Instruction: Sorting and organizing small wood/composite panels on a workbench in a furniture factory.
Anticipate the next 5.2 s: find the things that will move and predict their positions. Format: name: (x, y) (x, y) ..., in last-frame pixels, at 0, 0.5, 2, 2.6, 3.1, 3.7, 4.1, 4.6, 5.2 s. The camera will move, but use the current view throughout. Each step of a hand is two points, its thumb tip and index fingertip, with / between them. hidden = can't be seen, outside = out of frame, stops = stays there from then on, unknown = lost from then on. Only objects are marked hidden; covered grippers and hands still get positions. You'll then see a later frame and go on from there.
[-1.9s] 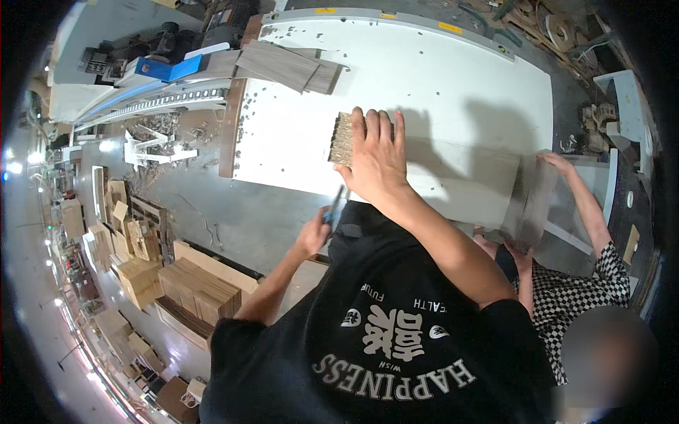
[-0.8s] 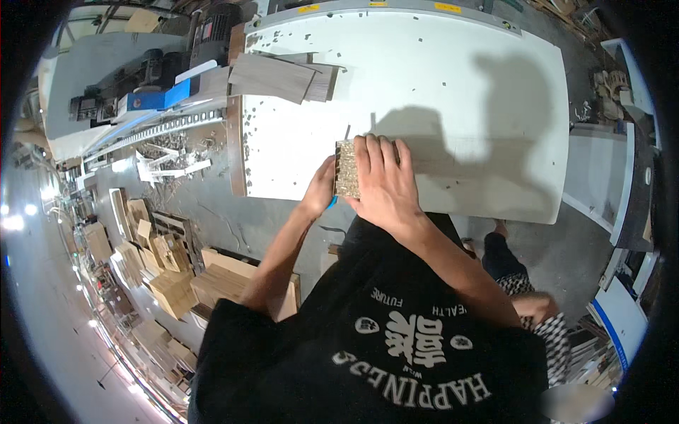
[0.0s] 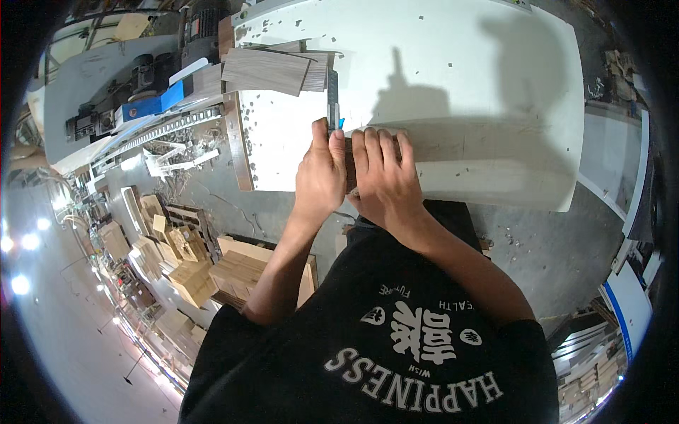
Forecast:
blue utility knife: (333, 108) (332, 146) (345, 175) (334, 153) (336, 126) (353, 125) (337, 132) stops
stack of gray wood-grain panels: (352, 161) (354, 168) (345, 181) (346, 184) (347, 178) (345, 175) (357, 164) (379, 154) (491, 164)
left hand: (337, 132)/(333, 128) (320, 147)/(330, 126) (336, 202)/(331, 175) (329, 180)/(327, 151) (324, 157)/(320, 130) (351, 144)/(344, 116) (382, 171)/(376, 115) (374, 166)/(373, 116) (481, 169)/(475, 146)
right hand: (354, 182)/(361, 135) (355, 186)/(359, 133) (356, 181)/(361, 120) (356, 182)/(358, 122) (356, 181)/(357, 122) (359, 181)/(362, 128) (368, 182)/(367, 131) (405, 191)/(430, 123) (500, 191)/(497, 165)

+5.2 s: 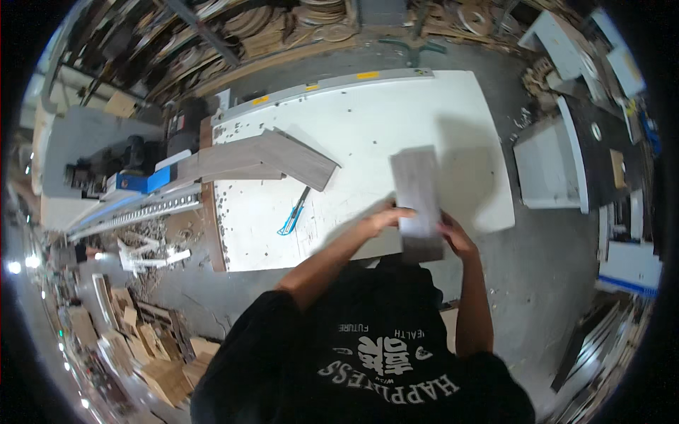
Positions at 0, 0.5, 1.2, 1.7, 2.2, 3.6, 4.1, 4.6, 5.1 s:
blue utility knife: (294, 213) (294, 213) (280, 228) (255, 235) stops
stack of gray wood-grain panels: (418, 204) (461, 222) (457, 217) stops
gray wood-grain panel: (300, 160) (300, 160) (300, 160) (308, 173) (319, 185) hidden hidden hidden hidden
gray wood-grain panel: (232, 157) (232, 157) (232, 157) (238, 156) (254, 160) hidden hidden hidden hidden
gray wood-grain panel: hidden hidden hidden (189, 171) (189, 171) (190, 177) (233, 165) hidden hidden
left hand: (415, 213)/(409, 202) (431, 219)/(416, 209) (278, 240)/(275, 228) (227, 171)/(218, 160) (234, 172)/(239, 153) (211, 193)/(208, 151) (263, 159)/(259, 150) (274, 181)/(274, 177) (263, 191)/(276, 180)
right hand: (436, 225)/(432, 210) (480, 248)/(469, 244) (453, 185)/(461, 172) (326, 184)/(338, 162) (326, 202)/(343, 188) (338, 203)/(329, 175) (332, 201)/(324, 174) (332, 203)/(330, 165) (358, 196)/(380, 158)

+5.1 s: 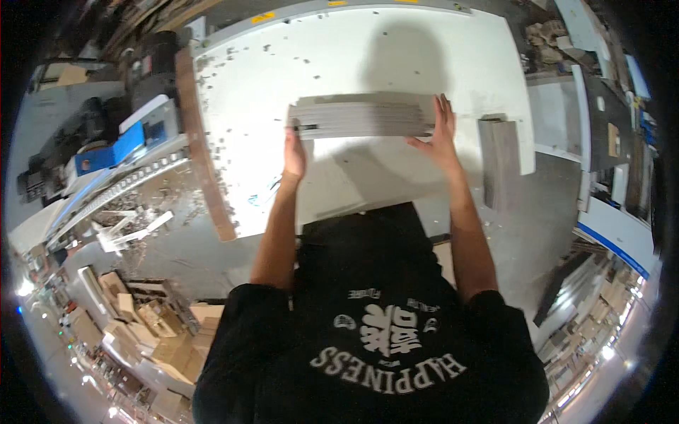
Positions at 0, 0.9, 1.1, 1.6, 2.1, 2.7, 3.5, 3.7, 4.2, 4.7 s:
stack of gray wood-grain panels: (361, 119) (372, 122) (363, 123) (367, 181) (357, 223) (322, 233) (354, 176) (360, 172) (356, 172) (348, 183)
left hand: (284, 127)/(294, 113) (366, 146)/(353, 89) (358, 137)/(362, 101) (366, 204)/(347, 175) (375, 253)/(337, 250) (360, 230)/(343, 230) (371, 200)/(324, 211) (374, 192)/(323, 224) (366, 204)/(325, 217) (362, 208)/(327, 213)
right hand: (408, 137)/(437, 97) (453, 125)/(426, 110) (424, 135)/(435, 117) (422, 157)/(426, 132) (401, 207)/(374, 163) (367, 219)/(315, 215) (366, 180)/(333, 172) (366, 174)/(332, 171) (370, 170)/(348, 166) (392, 239)/(307, 222)

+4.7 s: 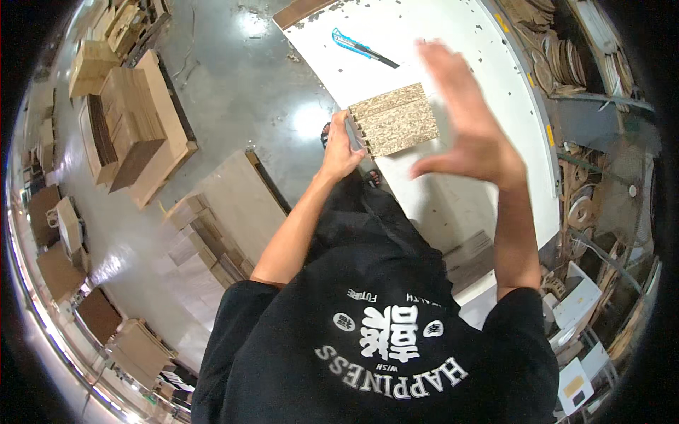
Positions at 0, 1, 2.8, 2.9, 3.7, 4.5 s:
blue utility knife: (362, 49) (355, 58) (324, 76) (326, 81) (322, 119) (360, 161)
stack of gray wood-grain panels: (392, 121) (372, 134) (362, 120) (361, 120) (361, 122) (365, 116)
left hand: (367, 146)/(351, 110) (347, 74)/(338, 65) (324, 81)/(316, 83) (323, 89)/(316, 88) (325, 132)/(318, 126) (355, 183)/(344, 152)
right hand: (409, 163)/(419, 52) (373, 154)/(369, 99) (368, 130)/(363, 93) (368, 134)/(361, 94) (365, 144)/(360, 92) (368, 144)/(354, 65)

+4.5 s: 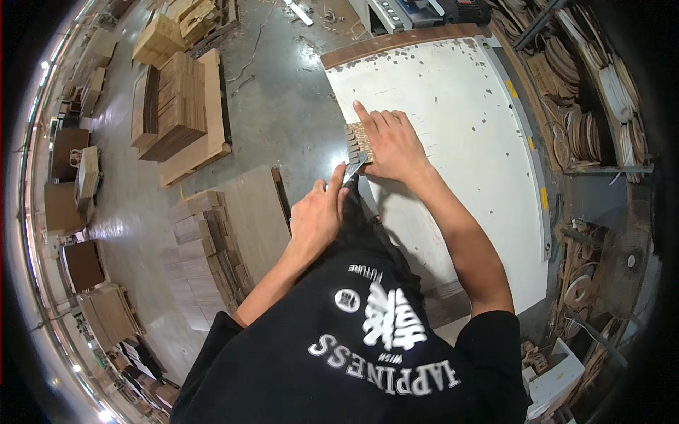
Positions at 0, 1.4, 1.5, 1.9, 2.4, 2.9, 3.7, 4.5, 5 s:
blue utility knife: (349, 174) (378, 102) (396, 104) stops
stack of gray wood-grain panels: (362, 143) (362, 151) (358, 156) (366, 144) (415, 161) (398, 180) (434, 198) (419, 190) (413, 196)
left hand: (342, 192)/(340, 167) (371, 109)/(365, 106) (374, 110)/(369, 102) (361, 178)/(367, 134) (412, 148)/(414, 152) (427, 158)/(408, 175) (427, 161)/(439, 176) (401, 189)/(410, 187) (400, 188)/(409, 188)
right hand: (362, 167)/(359, 103) (359, 170)/(358, 124) (361, 174)/(361, 128) (361, 154)/(369, 107) (415, 180)/(435, 190) (433, 203)/(409, 191) (438, 216)/(447, 213) (405, 194)/(443, 217) (400, 196)/(437, 216)

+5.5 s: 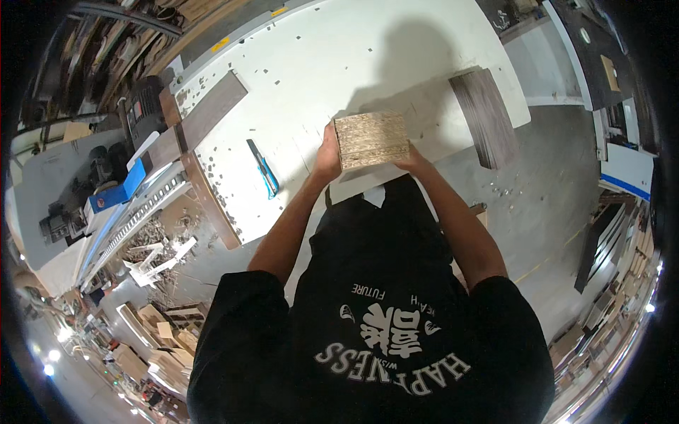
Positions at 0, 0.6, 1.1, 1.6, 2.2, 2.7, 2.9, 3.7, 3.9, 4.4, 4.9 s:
blue utility knife: (264, 170) (264, 170) (264, 170) (265, 156) (328, 128) (329, 120) (333, 114) (312, 155) (337, 169) (336, 135) (323, 161)
stack of gray wood-grain panels: (371, 141) (367, 130) (368, 126) (356, 130) (350, 138) (350, 137) (352, 136) (346, 133) (346, 133) (350, 134) (344, 133)
left hand: (353, 152)/(346, 125) (357, 153)/(341, 115) (360, 154)/(337, 122) (277, 163)/(262, 171) (314, 112)/(324, 103) (319, 112)/(330, 113) (326, 111)/(328, 115) (316, 168)/(310, 152) (334, 187)/(319, 162) (338, 149)/(318, 123) (333, 171)/(314, 152)
right hand: (375, 151)/(382, 114) (360, 160)/(361, 94) (364, 150)/(364, 94) (361, 152)/(363, 97) (354, 152)/(351, 107) (357, 133)/(350, 109) (357, 134)/(350, 109) (353, 154)/(351, 103) (354, 153)/(351, 103) (356, 145)/(351, 103) (354, 152)/(350, 103)

